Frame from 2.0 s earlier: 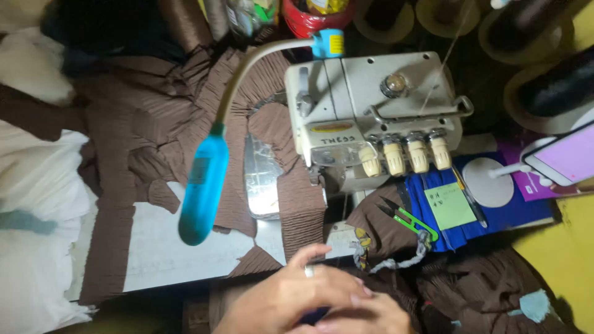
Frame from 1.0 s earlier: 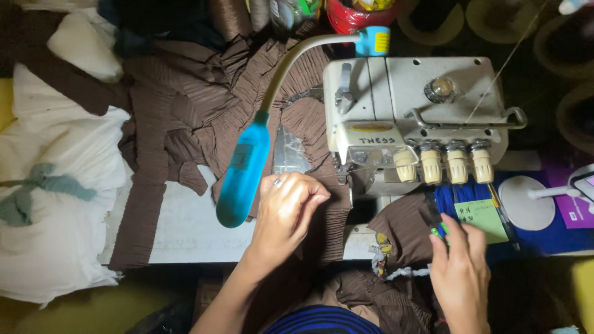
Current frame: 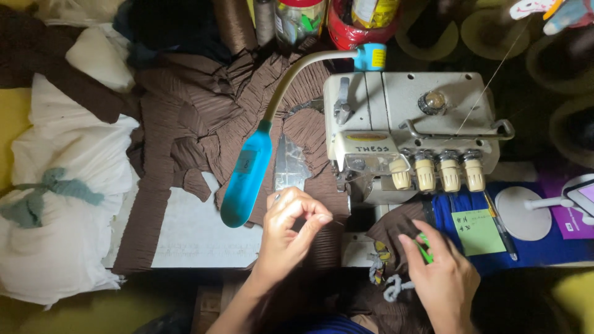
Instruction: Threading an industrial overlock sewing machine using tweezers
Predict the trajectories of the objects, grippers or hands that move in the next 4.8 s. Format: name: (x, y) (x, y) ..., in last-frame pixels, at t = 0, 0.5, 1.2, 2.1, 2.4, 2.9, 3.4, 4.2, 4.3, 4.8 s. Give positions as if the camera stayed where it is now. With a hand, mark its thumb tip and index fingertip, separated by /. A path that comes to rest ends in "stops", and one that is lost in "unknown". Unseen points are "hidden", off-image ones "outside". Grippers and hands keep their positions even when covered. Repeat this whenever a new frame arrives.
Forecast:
long metal tweezers: hidden hidden hidden (511, 188) (431, 221) (411, 227) (514, 255) (448, 296) (449, 294) (439, 292)
thin sewing thread: (335, 220) (360, 249) (347, 247) hidden hidden hidden hidden (374, 246) (373, 244) (366, 243)
left hand: (327, 212)/(324, 222) (348, 244)/(346, 251) (337, 245)/(337, 248) (367, 263)/(363, 272) (369, 240)/(366, 251) (363, 234)/(363, 243) (362, 223)/(365, 232) (367, 240)/(374, 255) stops
right hand: (405, 239)/(417, 223) (483, 204)/(486, 202) (447, 198)/(459, 198) (542, 182)/(551, 188) (533, 196)/(530, 195) (438, 232)/(419, 209) (474, 243)/(480, 243) (418, 283)/(438, 280) (413, 280)/(436, 276) (407, 276)/(425, 276)

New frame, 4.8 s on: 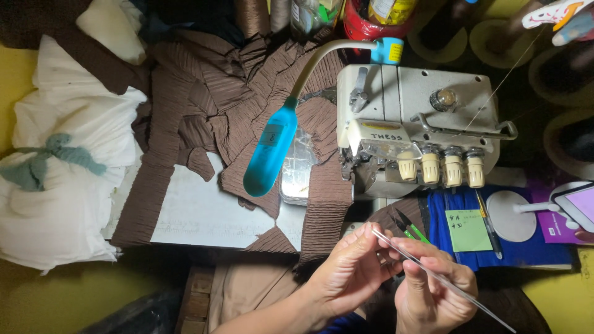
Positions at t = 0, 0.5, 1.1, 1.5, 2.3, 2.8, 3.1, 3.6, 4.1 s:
long metal tweezers: (442, 279) (442, 281) (433, 245) (406, 217) (400, 216) (402, 217) (423, 233) (430, 250) hidden
thin sewing thread: (373, 231) (373, 229) hidden hidden hidden hidden hidden (370, 205) (360, 198)
left hand: (374, 232)/(380, 244) (368, 229)/(378, 230) (254, 216)/(202, 186) (269, 218)/(231, 187) (264, 210)/(247, 190) (268, 209)/(265, 202) (298, 204)/(303, 194) (366, 207)/(369, 203) (348, 207)/(350, 208)
right hand: (411, 264)/(429, 265) (411, 261)/(425, 267) (408, 214)/(421, 220) (388, 187)/(387, 188) (379, 185)/(381, 190) (382, 185)/(382, 189) (397, 215)/(406, 213) (408, 238)/(407, 246) (535, 197)/(535, 181)

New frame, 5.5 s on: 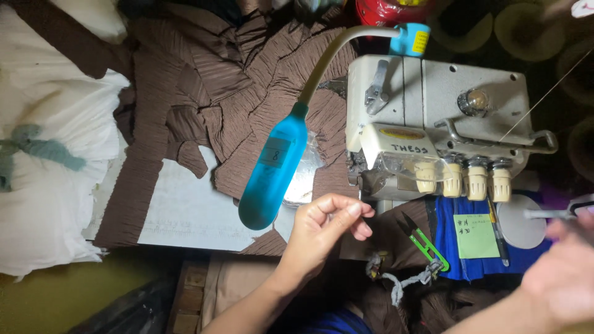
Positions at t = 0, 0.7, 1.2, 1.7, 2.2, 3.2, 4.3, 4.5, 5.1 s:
long metal tweezers: (577, 229) (443, 281) (455, 268) (437, 231) (435, 228) (437, 224) (436, 220) stops
left hand: (358, 209)/(367, 213) (362, 213)/(370, 215) (333, 208)/(345, 181) (297, 212)/(303, 199) (303, 211)/(305, 200) (304, 210)/(305, 201) (304, 211)/(306, 200) stops
right hand: outside (409, 266)/(425, 266) (429, 252)/(441, 253) (412, 215)/(427, 224) (413, 208)/(425, 219) (419, 208)/(429, 215) (423, 208)/(429, 212) (415, 204)/(428, 212) (416, 205)/(428, 211)

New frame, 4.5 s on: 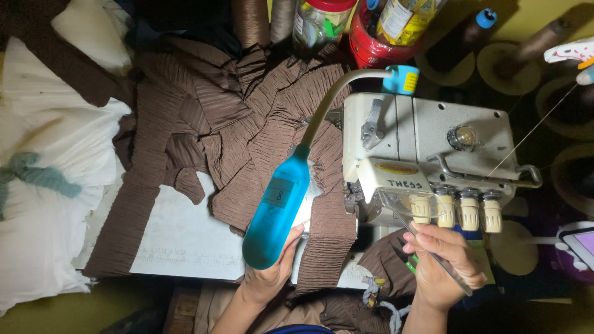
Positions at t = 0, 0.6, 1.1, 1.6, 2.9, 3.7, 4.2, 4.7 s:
long metal tweezers: (428, 248) (427, 247) (428, 247) (431, 250) (440, 264) (435, 287) (425, 287) (426, 284)
thin sewing thread: hidden hidden hidden hidden hidden (379, 242) (371, 234) (370, 228)
left hand: (300, 237)/(301, 228) (298, 237)/(298, 225) (300, 237)/(299, 229) (299, 237)/(298, 227) (320, 245)/(319, 229) (374, 237)/(371, 240) (365, 233)/(364, 239) (360, 229)/(359, 232)
right hand: (408, 232)/(421, 240) (409, 233)/(421, 240) (409, 233)/(422, 236) (411, 235)/(422, 241) (429, 259)/(438, 264) (422, 289)/(430, 285) (431, 299)/(425, 284) (455, 331)/(428, 286)

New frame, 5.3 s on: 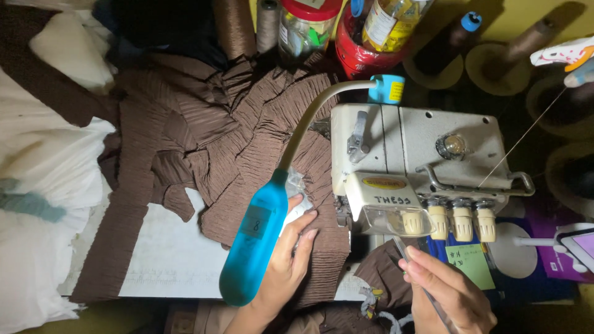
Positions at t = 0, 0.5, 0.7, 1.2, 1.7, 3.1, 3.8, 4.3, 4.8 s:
long metal tweezers: (423, 283) (417, 279) (406, 276) (398, 277) (402, 277) (408, 280) (401, 279) (403, 279) (409, 277)
right hand: outside/(408, 269) (424, 324)/(404, 264) (405, 282)/(395, 262) (406, 281)/(388, 261) (401, 278)/(392, 262) (402, 274)/(393, 263) (391, 265)/(388, 263) (388, 275)/(389, 261) (392, 257)/(393, 258)

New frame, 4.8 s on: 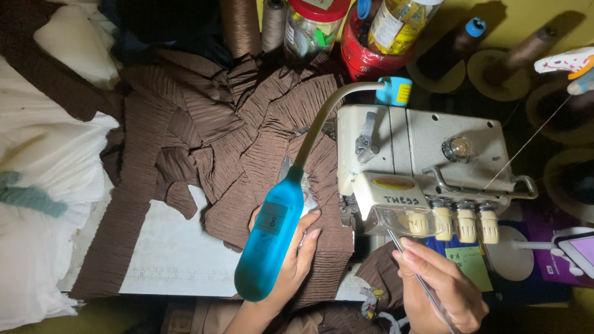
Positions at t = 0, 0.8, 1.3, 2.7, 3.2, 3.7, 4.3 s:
long metal tweezers: (417, 275) (426, 278) (427, 279) (432, 286) (444, 293) (411, 299) (402, 302)
left hand: (318, 232)/(317, 214) (319, 231)/(319, 214) (317, 231)/(317, 214) (341, 223)/(353, 201) (346, 210)/(354, 205) (264, 237)/(269, 234) (218, 218)/(223, 220)
right hand: (399, 255)/(401, 256) (402, 252)/(408, 254) (406, 248)/(407, 257) (421, 286)/(431, 281) (434, 298)/(444, 292) (402, 301)/(409, 298) (394, 303)/(399, 300)

